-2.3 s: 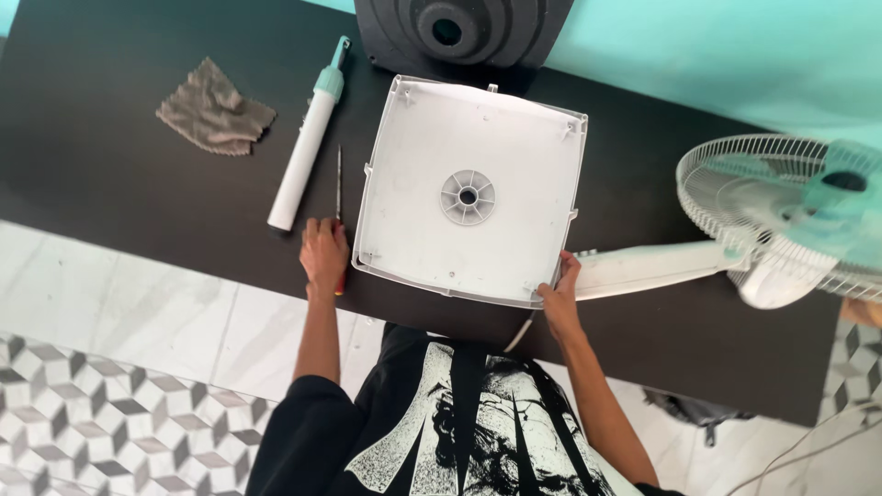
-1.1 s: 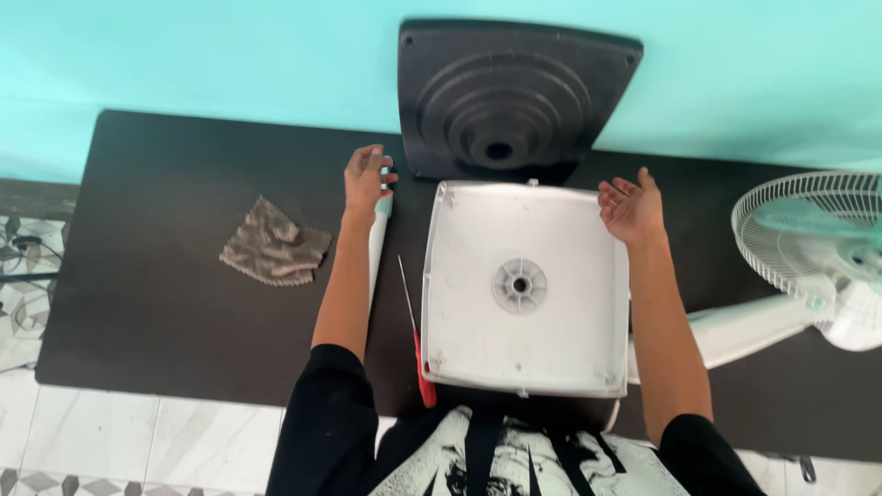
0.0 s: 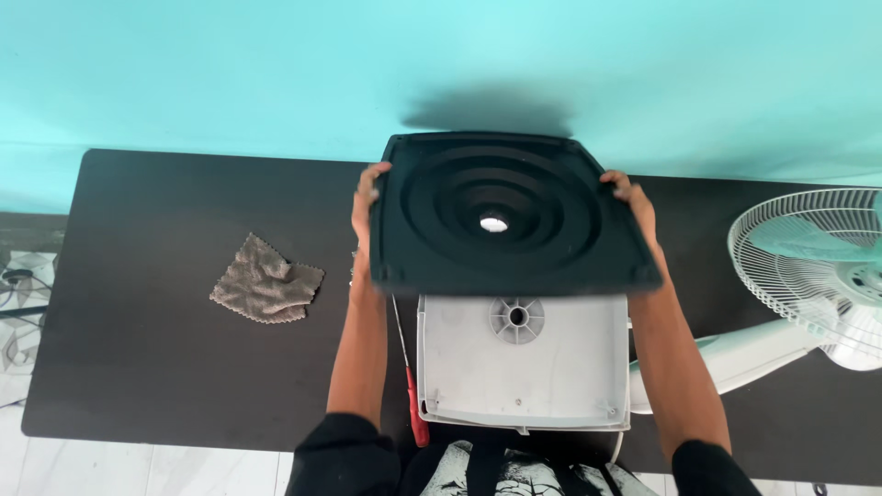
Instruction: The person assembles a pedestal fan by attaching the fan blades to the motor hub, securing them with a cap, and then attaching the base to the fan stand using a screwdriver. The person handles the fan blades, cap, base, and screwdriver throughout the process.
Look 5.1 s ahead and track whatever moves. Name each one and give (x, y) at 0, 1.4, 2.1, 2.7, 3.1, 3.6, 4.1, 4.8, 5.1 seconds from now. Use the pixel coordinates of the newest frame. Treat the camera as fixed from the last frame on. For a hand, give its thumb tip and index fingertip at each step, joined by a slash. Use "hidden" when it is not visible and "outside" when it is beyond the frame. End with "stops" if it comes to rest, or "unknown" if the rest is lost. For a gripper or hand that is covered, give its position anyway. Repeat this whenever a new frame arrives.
black square base weight plate: (504, 214) (509, 311) (504, 312) (501, 311) (506, 307) (509, 304) (519, 289) (525, 278) (524, 278)
white square fan base shell: (521, 344) (521, 344) (508, 315) (506, 315) (512, 310) (514, 305) (524, 289) (529, 279) (528, 279)
left hand: (392, 196)/(382, 173) (425, 280)/(421, 261) (416, 288)/(412, 268) (420, 275)/(416, 255) (420, 272)/(417, 254) (401, 319)/(403, 319) (437, 312)/(422, 298) (439, 303)/(425, 284) (444, 292)/(424, 271)
right hand: (617, 182)/(602, 179) (604, 307)/(608, 291) (599, 307)/(610, 291) (605, 303)/(633, 294) (586, 334)/(607, 314) (599, 330)/(612, 313) (606, 317)/(617, 300) (610, 300)/(626, 286) (611, 299)/(625, 284)

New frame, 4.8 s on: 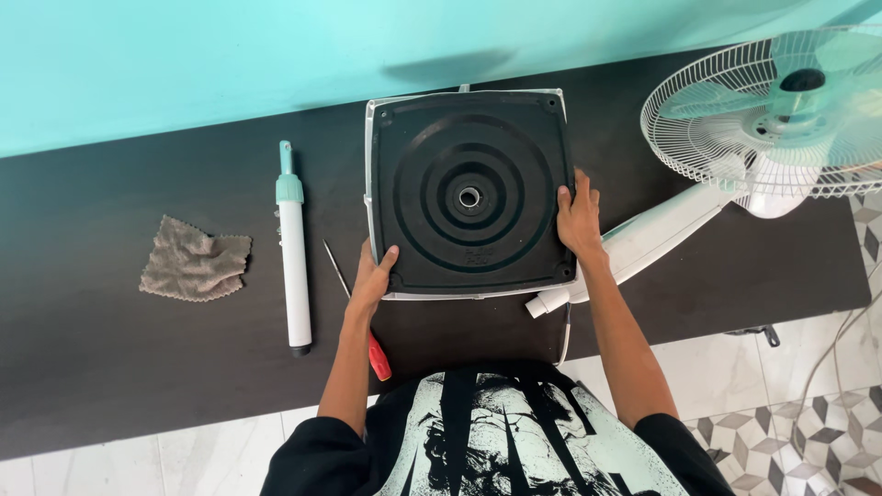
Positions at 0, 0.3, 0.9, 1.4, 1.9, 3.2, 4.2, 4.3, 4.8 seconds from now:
left hand: (393, 245)/(377, 230) (392, 234)/(367, 219) (392, 221)/(375, 210) (394, 221)/(379, 212) (394, 222)/(372, 212) (361, 246)/(353, 239) (255, 284)/(252, 275) (257, 269)/(253, 258) (273, 263)/(272, 259)
right hand: (563, 187)/(576, 167) (563, 185)/(575, 165) (567, 207)/(584, 201) (568, 205)/(580, 200) (559, 216)/(581, 197) (538, 223)/(563, 197) (357, 281)/(354, 274) stops

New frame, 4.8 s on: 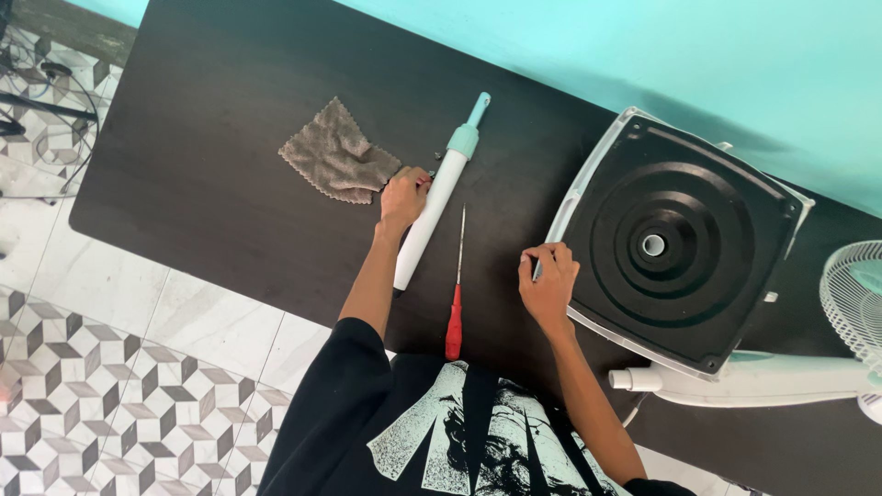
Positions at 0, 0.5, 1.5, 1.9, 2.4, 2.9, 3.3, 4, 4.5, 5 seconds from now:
red-handled screwdriver: (458, 287) (458, 287) (458, 287) (458, 287) (458, 287) (471, 261) (505, 303) (731, 354) (733, 344) (736, 348)
small metal screw: hidden (433, 170) (561, 258) (570, 257) (569, 256) (566, 252) (565, 245) (578, 255) (585, 260) (585, 261)
left hand: (426, 185)/(428, 181) (429, 175)/(429, 171) (559, 256)/(564, 255) (568, 258)/(567, 254) (565, 255)/(569, 251) (562, 249)/(565, 248) (560, 244)/(564, 245) (576, 251)/(581, 247) (582, 257)/(585, 255) (583, 257)/(585, 255)
right hand: (523, 257)/(526, 254) (574, 254)/(574, 252) (613, 263)/(615, 259) (611, 262)/(612, 257) (562, 299)/(563, 300) (470, 321)/(471, 316) (500, 343)/(503, 332) (756, 387)/(776, 359) (762, 374)/(778, 347) (756, 377)/(764, 344)

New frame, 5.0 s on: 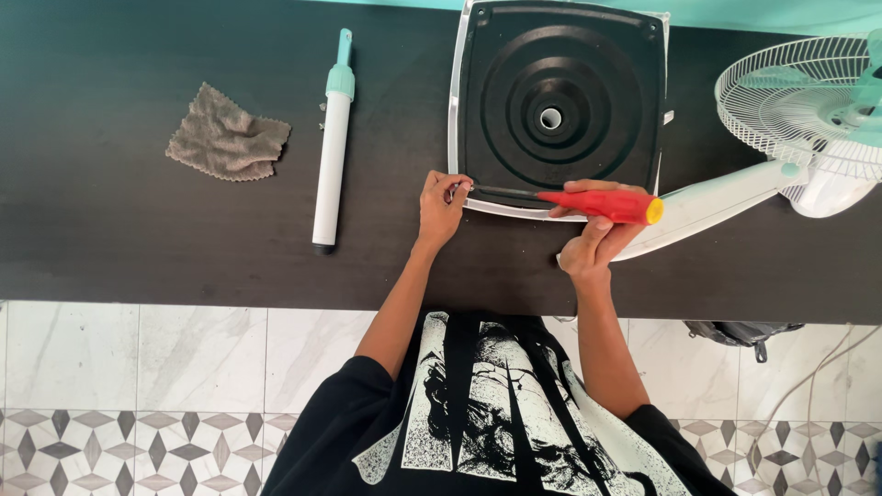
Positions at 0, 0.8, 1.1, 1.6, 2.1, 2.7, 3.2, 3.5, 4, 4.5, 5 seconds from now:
red-handled screwdriver: (576, 200) (550, 179) (537, 158) (538, 152) (525, 145) (530, 145) (529, 141) (520, 135) (535, 158) (540, 168) (541, 153)
right hand: (602, 219)/(610, 187) (558, 193)/(569, 159) (522, 157)/(558, 137) (506, 145)/(533, 126) (503, 159)/(519, 125) (519, 160)/(513, 124) (494, 148)/(532, 121) (510, 152)/(517, 105) (490, 156)/(532, 146) (538, 183)/(532, 134) (513, 157)/(550, 108)

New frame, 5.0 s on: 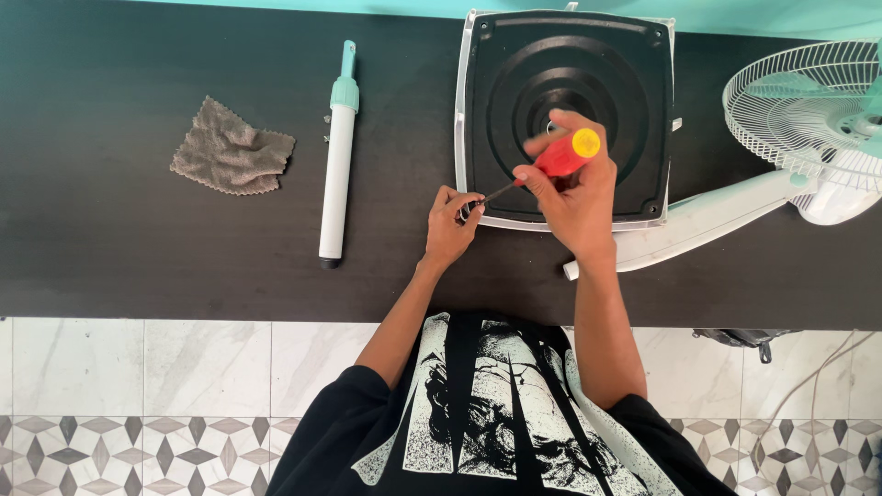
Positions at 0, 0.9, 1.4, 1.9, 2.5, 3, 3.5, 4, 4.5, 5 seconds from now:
red-handled screwdriver: (547, 164) (535, 175) (542, 171) (543, 184) (541, 191) (533, 188) (528, 186) (531, 184) (546, 189) (529, 183)
right hand: (519, 169)/(556, 120) (522, 188)/(531, 139) (532, 185)/(550, 142) (511, 189)/(537, 158) (502, 194)/(538, 155) (502, 189)/(551, 167) (513, 201)/(534, 166) (518, 199)/(527, 158) (507, 185)/(552, 148) (510, 195)/(545, 175)

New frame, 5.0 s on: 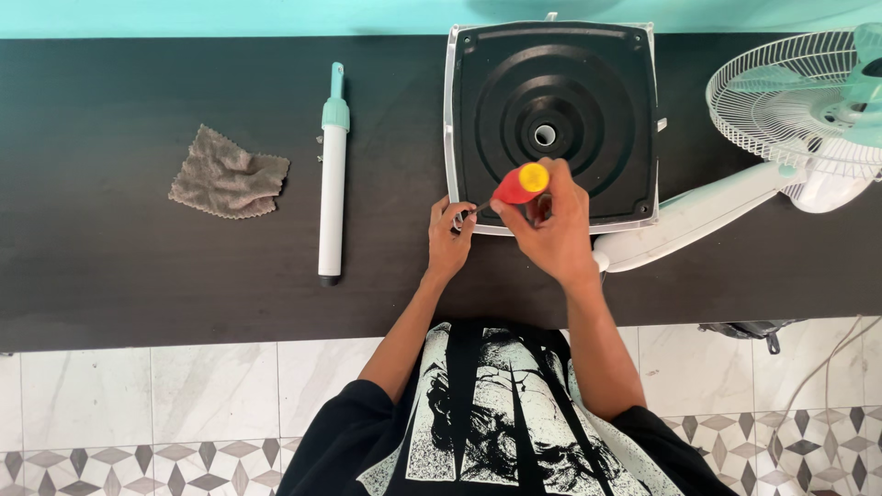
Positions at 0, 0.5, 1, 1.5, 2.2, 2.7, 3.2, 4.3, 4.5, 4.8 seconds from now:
red-handled screwdriver: (511, 190) (533, 182) (537, 197) (524, 193) (516, 199) (513, 213) (510, 200) (511, 193) (500, 200) (498, 194)
right hand: (494, 203)/(527, 181) (501, 191)/(522, 156) (506, 185)/(548, 181) (506, 201)/(534, 177) (486, 205)/(529, 189) (499, 228)/(499, 193) (492, 213)/(500, 174) (498, 208)/(512, 166) (497, 213)/(497, 168) (479, 205)/(510, 192)

